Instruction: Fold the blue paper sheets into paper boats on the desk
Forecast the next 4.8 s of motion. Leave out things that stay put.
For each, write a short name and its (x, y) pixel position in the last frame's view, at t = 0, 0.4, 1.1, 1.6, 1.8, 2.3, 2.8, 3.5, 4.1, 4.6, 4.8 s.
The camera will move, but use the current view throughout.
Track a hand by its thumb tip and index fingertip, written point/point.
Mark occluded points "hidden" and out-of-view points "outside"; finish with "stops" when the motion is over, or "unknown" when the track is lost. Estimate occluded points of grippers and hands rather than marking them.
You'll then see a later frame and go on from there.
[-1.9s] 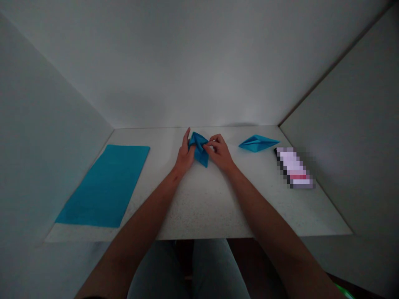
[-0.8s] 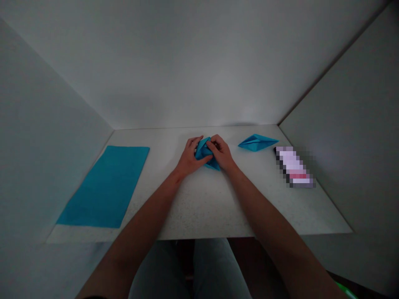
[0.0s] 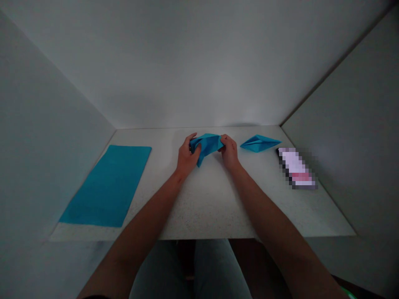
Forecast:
blue paper sheet (origami boat): (207, 145) (207, 140) (204, 144) (203, 147) (203, 147) (201, 150) (197, 151) (204, 143) (196, 134) (145, 151) (130, 156)
left hand: (200, 144)/(197, 134) (201, 144)/(200, 134) (200, 144)/(192, 131) (196, 142)/(196, 142) (197, 142)/(200, 140) (193, 137)/(192, 139) (166, 133)/(168, 136) (191, 137)/(189, 135) (169, 130)/(170, 136) unknown
right hand: (220, 135)/(222, 144) (203, 146)/(211, 140) (213, 139)/(209, 136) (212, 137)/(212, 143) (210, 140)/(211, 141) (207, 143)/(207, 142) (216, 136)/(217, 136) (217, 136)/(216, 134) (221, 134)/(218, 132) (217, 135)/(218, 136) (215, 136)/(216, 137)

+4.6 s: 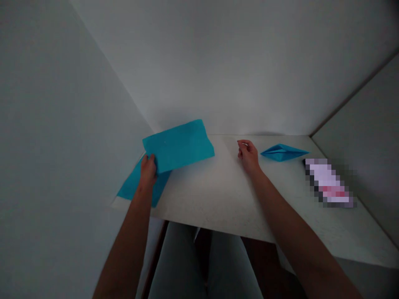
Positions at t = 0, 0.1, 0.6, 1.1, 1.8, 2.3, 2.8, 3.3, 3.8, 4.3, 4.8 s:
blue paper sheet (origami boat): (176, 151) (166, 153) (155, 170) stops
blue paper sheet (origami boat): (283, 153) (283, 153) (283, 153) (283, 153) (283, 153) (265, 131) (216, 150) (221, 157) (219, 156) (217, 159) (222, 154)
right hand: (238, 142)/(238, 143) (236, 142)/(237, 144) (232, 145)/(234, 146) (231, 145)/(231, 147) (226, 146)/(226, 148) (226, 149)/(225, 149) (226, 149)/(227, 145) (226, 152)/(226, 149) (227, 153)/(226, 146) (227, 153)/(227, 145) (229, 149)/(228, 147)

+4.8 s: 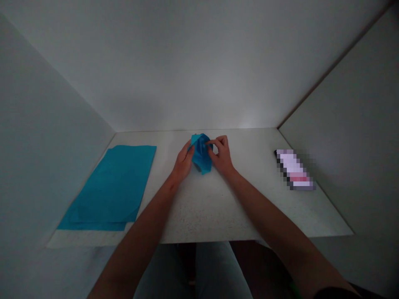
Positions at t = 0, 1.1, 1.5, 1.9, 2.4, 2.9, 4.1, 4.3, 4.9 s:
blue paper sheet (origami boat): (201, 153) (203, 146) (203, 151) (193, 139) (199, 137) (129, 163) (117, 182) stops
left hand: (194, 146)/(198, 139) (174, 138)/(177, 144) (171, 138)/(171, 146) (158, 136)/(161, 146) (171, 144)/(169, 145) (94, 190)/(89, 192) (94, 208)/(86, 208) (100, 205)/(67, 204) (140, 190)/(117, 180)
right hand: (208, 147)/(207, 144) (237, 132)/(233, 137) (236, 130)/(236, 134) (221, 138)/(222, 141) (229, 133)/(228, 138) (224, 137)/(222, 141) stops

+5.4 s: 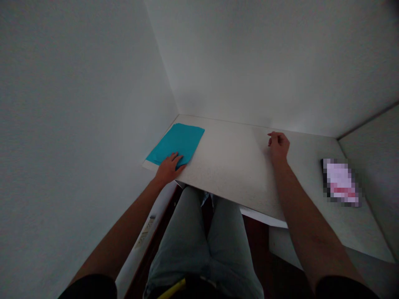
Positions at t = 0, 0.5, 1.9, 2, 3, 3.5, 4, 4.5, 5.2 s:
blue paper sheet (origami boat): (177, 144) (178, 143) (249, 178) (244, 178) (244, 179) (245, 185) (243, 181) (242, 179) (239, 185)
left hand: (183, 166)/(182, 157) (180, 160)/(184, 158) (228, 181)/(222, 181) (226, 180)/(222, 170) (236, 175)/(230, 157) (234, 180)/(238, 172) (235, 184)/(237, 171) (236, 188)/(238, 170) (223, 197)/(231, 185)
right hand: (273, 130)/(268, 136) (270, 178)/(266, 180) (268, 192)/(270, 179) (267, 191)/(280, 174) (251, 189)/(254, 173) (253, 210)/(258, 187) (252, 184)/(258, 174) (238, 191)/(244, 175) (242, 200)/(244, 179)

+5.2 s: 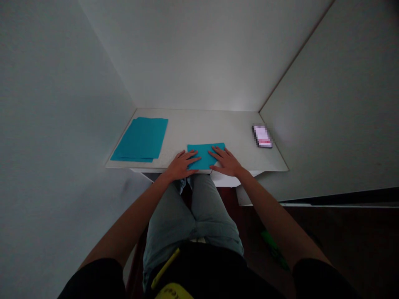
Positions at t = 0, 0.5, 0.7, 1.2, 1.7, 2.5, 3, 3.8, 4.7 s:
left hand: (196, 169)/(200, 158) (207, 157)/(204, 155) (208, 160)/(205, 155) (197, 153)/(206, 152) (203, 163)/(204, 156) (201, 168)/(200, 156) (199, 166)/(200, 160) (195, 156)/(195, 158) (197, 165)/(204, 160)
right hand: (210, 167)/(208, 151) (208, 165)/(210, 149) (209, 165)/(210, 151) (211, 165)/(208, 157) (209, 162)/(211, 150) (210, 169)/(211, 153) (212, 169)/(212, 156) (216, 160)/(213, 158) (216, 162)/(210, 157)

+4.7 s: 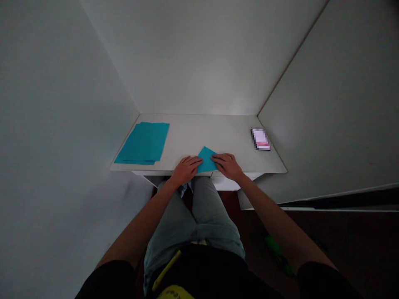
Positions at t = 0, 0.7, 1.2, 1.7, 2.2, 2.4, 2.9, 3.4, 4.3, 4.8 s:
blue paper sheet (origami boat): (207, 160) (212, 154) (209, 161) (211, 168) (211, 169) (211, 168) (212, 167) (212, 167) (211, 166) (208, 147)
left hand: (197, 168)/(204, 163) (197, 151)/(195, 151) (196, 159)/(198, 153) (192, 171)/(198, 163) (195, 169)/(198, 167) (197, 167)/(196, 158) (196, 167)/(192, 159) (197, 166)/(197, 162) (196, 165)/(195, 164) (199, 154)/(196, 151)
right hand: (216, 164)/(210, 159) (226, 151)/(226, 145) (222, 159)/(216, 157) (227, 172)/(220, 165) (223, 166)/(220, 164) (224, 165)/(221, 159) (223, 164)/(222, 154) (224, 165)/(223, 152) (226, 167)/(225, 166) (223, 151)/(220, 149)

